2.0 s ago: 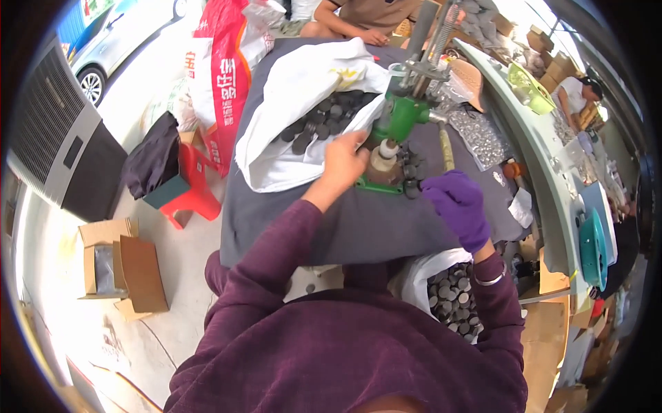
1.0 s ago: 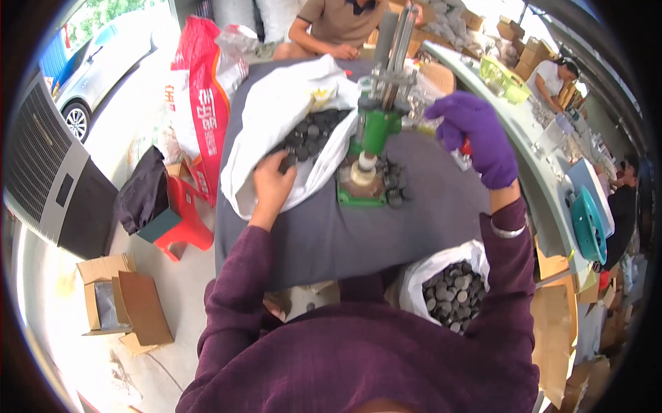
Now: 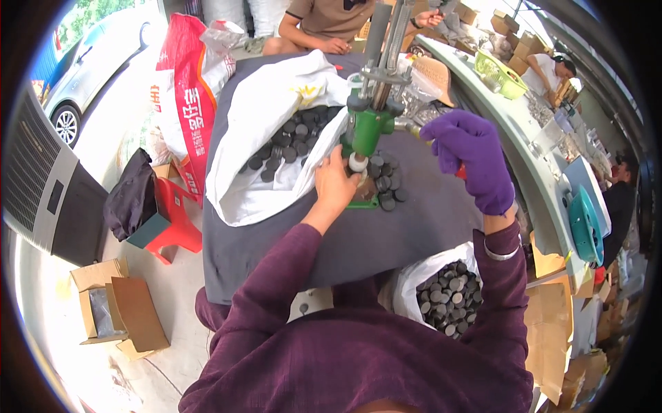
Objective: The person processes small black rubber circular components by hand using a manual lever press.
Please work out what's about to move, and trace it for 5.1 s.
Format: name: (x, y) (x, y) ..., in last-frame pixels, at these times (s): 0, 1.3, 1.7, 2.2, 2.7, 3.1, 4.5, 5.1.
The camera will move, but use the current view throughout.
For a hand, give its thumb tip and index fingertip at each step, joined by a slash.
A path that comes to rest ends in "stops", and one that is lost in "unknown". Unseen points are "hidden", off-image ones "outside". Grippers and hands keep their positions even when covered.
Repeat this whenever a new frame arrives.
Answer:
press lever with yellowish handle: (416, 131) (420, 159) (420, 159) (420, 148) (417, 162) (413, 155) stops
left hand: (356, 176)/(339, 146) (329, 199)/(330, 182) (327, 200)/(327, 183) (322, 159)/(316, 143) (322, 185)/(324, 172) stops
right hand: (438, 141)/(428, 140) (394, 209)/(397, 204) (395, 210)/(396, 206) (403, 202)/(401, 197) (409, 213)/(406, 208) (413, 208)/(407, 201) (409, 213)/(408, 204) (408, 212)/(407, 205)

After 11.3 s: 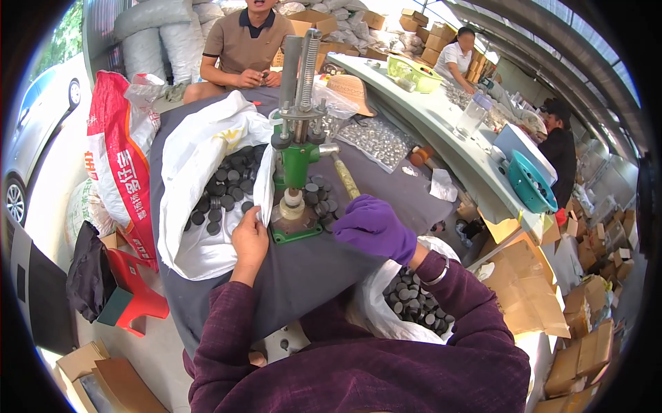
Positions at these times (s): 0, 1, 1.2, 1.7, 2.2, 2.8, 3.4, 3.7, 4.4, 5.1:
handful of black round caps: hidden hidden hidden hidden hidden hidden hidden (217, 199) (230, 182) (233, 200)
left hand: (258, 223)/(258, 209) (260, 222)/(263, 211) (261, 222)/(263, 211) (258, 225)/(260, 212) (204, 205)/(202, 199) (217, 207)/(209, 196) (221, 205)/(210, 189) (221, 198)/(213, 188) (232, 197)/(221, 171) (228, 190)/(229, 187)

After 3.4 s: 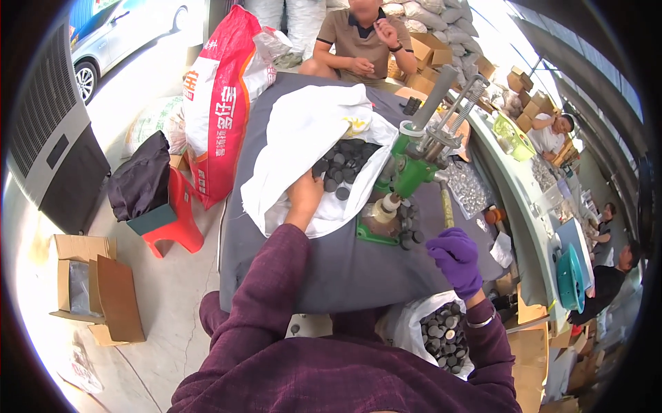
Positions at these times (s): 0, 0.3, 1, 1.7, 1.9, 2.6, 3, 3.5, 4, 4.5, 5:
handful of black round caps: hidden (314, 170) (354, 163) (332, 178) (287, 154) (304, 157) (314, 158) (309, 168) (303, 165) stops
left hand: (315, 177)/(310, 158) (319, 171)/(314, 159) (349, 177)/(349, 149) (333, 167)/(333, 165) (289, 136)/(290, 142) (296, 160)/(310, 149) (320, 161)/(321, 159) (303, 164)/(316, 160) (308, 157)/(314, 151) (314, 165)/(313, 152) (305, 149)/(310, 155)

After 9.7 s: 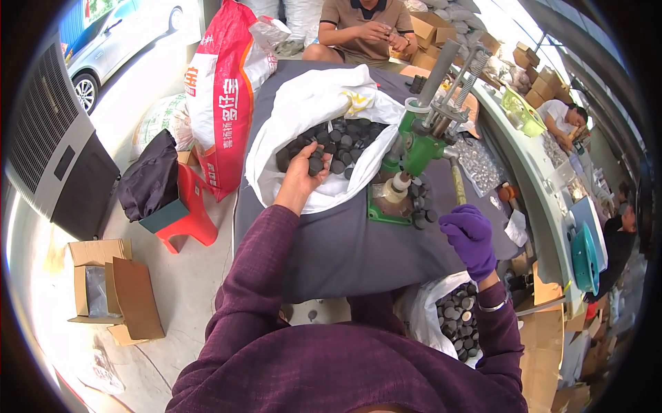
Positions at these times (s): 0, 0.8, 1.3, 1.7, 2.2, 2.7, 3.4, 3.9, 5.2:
handful of black round caps: (316, 162) (318, 164) (327, 162) (343, 151) (335, 167) (333, 170) (328, 170) (329, 166) (468, 300)
left hand: (313, 142)/(319, 148) (317, 147)/(322, 150) (332, 149)/(330, 140) (353, 159)/(347, 135) (344, 157)/(343, 154) (338, 151)/(338, 156) (331, 151)/(334, 154) (318, 144)/(338, 148) (460, 318)/(467, 301)

